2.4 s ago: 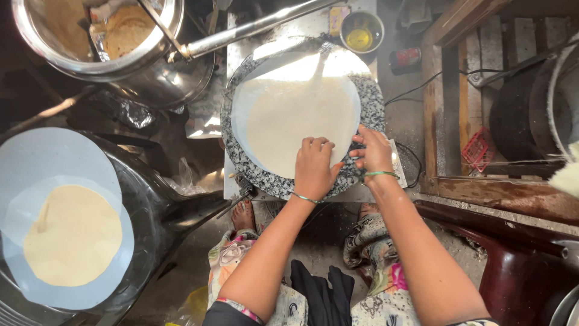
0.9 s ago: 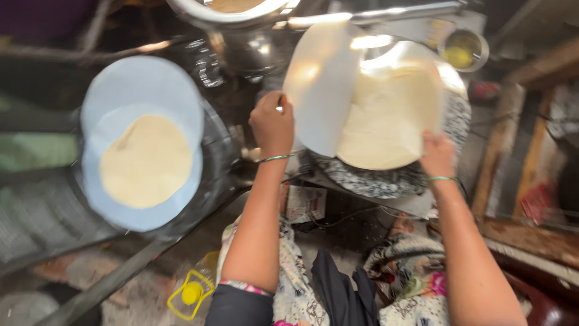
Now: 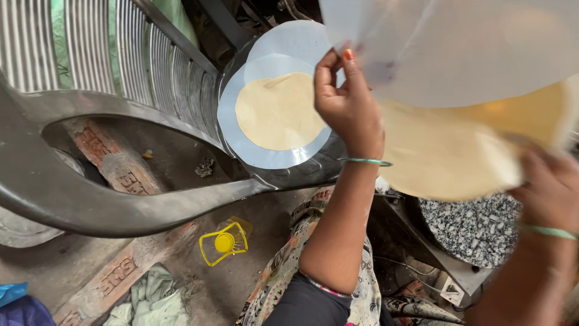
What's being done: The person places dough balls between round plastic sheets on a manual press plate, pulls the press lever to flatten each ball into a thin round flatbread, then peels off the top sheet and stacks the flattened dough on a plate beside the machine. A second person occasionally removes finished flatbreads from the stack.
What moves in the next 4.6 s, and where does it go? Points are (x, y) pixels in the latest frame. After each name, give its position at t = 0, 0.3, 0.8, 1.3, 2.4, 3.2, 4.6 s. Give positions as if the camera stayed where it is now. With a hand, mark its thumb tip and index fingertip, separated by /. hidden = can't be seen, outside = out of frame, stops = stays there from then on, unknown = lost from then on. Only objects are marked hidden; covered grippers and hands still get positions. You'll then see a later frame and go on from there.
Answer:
translucent round plastic sheet: (448, 43) (428, 35) (425, 37) (455, 49) (473, 68) (486, 73) (465, 195)
pale blue round plastic sheet: (475, 136) (277, 112) (269, 108) stops
pale blue round plastic sheet: (291, 53) (291, 53) (286, 45) (446, 97) (468, 194) stops
thin round flatbread: (457, 145) (277, 124) (273, 118) stops
left hand: (349, 54)/(348, 45) (319, 57)/(322, 49) (330, 53)/(332, 48) (351, 56)/(351, 55) (400, 83)/(400, 81) (402, 92)/(403, 80) (407, 176)/(409, 174)
right hand: (524, 156)/(514, 149) (360, 124)/(361, 120) (344, 64)/(349, 64) (492, 133)/(485, 139) (532, 183)/(551, 178) (457, 199)/(466, 187) (442, 215)/(477, 187)

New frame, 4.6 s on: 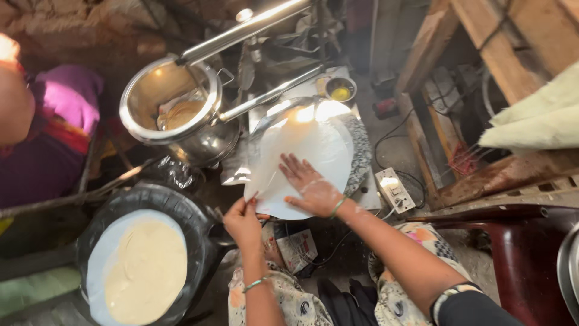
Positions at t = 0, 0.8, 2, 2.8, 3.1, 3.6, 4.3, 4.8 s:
translucent round plastic sheet: (294, 168) (291, 145) (249, 136) (237, 132) (246, 133) (245, 131) (252, 128) (250, 131)
piece of pale dough: hidden hidden (451, 187) (303, 144) (299, 145) (307, 150) stops
left hand: (252, 199)/(254, 195) (257, 181)/(261, 176) (247, 185)/(245, 181) (242, 183)/(242, 177) (245, 182)/(246, 175) (245, 180)/(246, 174) stops
right hand: (285, 199)/(283, 163) (315, 213)/(324, 205) (451, 187)/(443, 182) (288, 152)/(295, 123) (286, 148)/(293, 125) (296, 170)/(299, 136) (285, 156)/(278, 138) (298, 159)/(297, 138)

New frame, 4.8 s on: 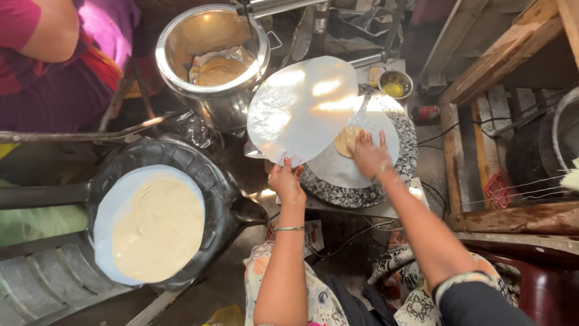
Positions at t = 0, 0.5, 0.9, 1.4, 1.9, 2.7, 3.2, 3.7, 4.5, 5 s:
translucent round plastic sheet: (303, 110) (306, 106) (366, 108) (352, 147) stops
steel roller press lever: (289, 5) (289, 5) (289, 5) (289, 5) (289, 5) (289, 5) hidden hidden (346, 136) (345, 138)
left hand: (286, 155)/(288, 149) (285, 151)/(285, 143) (314, 158)/(322, 142) (323, 180)/(330, 168) (384, 155)/(360, 123) (355, 96)/(344, 73) unknown
right hand: (344, 151)/(347, 129) (327, 145)/(331, 126) (394, 129)/(377, 135) (422, 160)/(405, 167) (410, 150)/(393, 159) (384, 157)/(368, 168) (376, 155)/(363, 167) (413, 148)/(392, 159) (496, 249)/(500, 235) (512, 250)/(509, 239)

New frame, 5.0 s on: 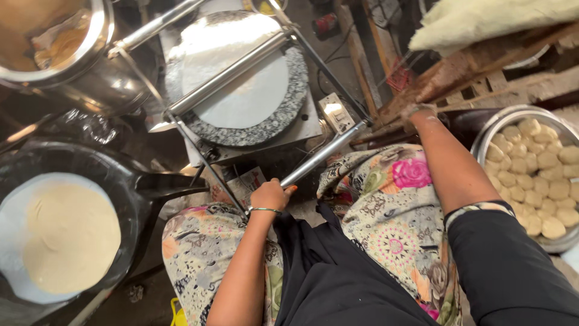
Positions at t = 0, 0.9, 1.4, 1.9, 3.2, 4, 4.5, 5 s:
right hand: (409, 123)/(407, 115) (403, 121)/(401, 120) (402, 116)/(400, 115) (385, 113)/(384, 108) (390, 116)/(388, 113) (389, 118)/(389, 113) (388, 119)/(389, 112) (391, 115)/(391, 109)

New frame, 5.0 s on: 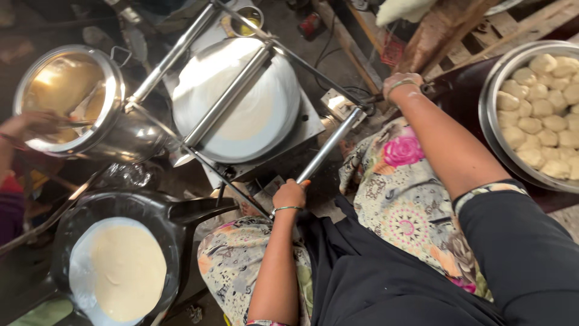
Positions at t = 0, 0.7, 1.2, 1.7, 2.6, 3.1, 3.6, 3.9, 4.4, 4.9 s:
translucent round plastic sheet: (239, 101) (239, 101) (239, 101) (239, 101) (235, 88) (247, 108) (245, 115) (243, 112) (243, 109) (238, 108)
steel roller press lever: (228, 97) (228, 98) (229, 95) (229, 95) hidden hidden (73, 6) (145, 53) stops
right hand: (388, 92)/(389, 86) (380, 91)/(381, 85) (402, 83)/(407, 74) (409, 82)/(412, 76) (253, 110)/(250, 106) (268, 99)/(273, 72) (279, 102)/(289, 85) (277, 103)/(290, 86) (278, 93)/(291, 86) (275, 96)/(279, 92)

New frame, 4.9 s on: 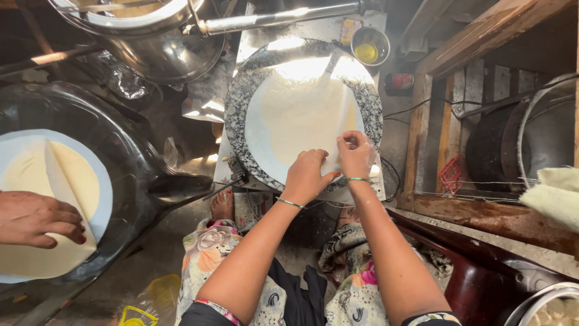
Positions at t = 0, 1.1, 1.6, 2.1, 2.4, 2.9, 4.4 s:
translucent round plastic sheet: (299, 122) (178, 50) (236, 56) (256, 85) (237, 85) (304, 76) (297, 123)
pale blue round plastic sheet: (306, 122) (316, 110) (268, 101) (180, 79) (73, 107) (50, 188) (50, 188)
piece of pale dough: (306, 119) (312, 110) (253, 95) (160, 74) (50, 106) (53, 182) (53, 182)
left hand: (334, 174)/(325, 157) (157, 111)/(157, 104) (238, 41)/(243, 28) (239, 32)/(248, 16) (217, 33)/(223, 11) (253, 76)/(259, 61) (264, 155)/(255, 162)
right hand: (339, 138)/(344, 136) (355, 115)/(355, 114) (339, 88)/(330, 75) (259, 61)/(251, 47) (140, 82)/(141, 80) (300, 169)/(300, 162) (334, 52)/(342, 46)

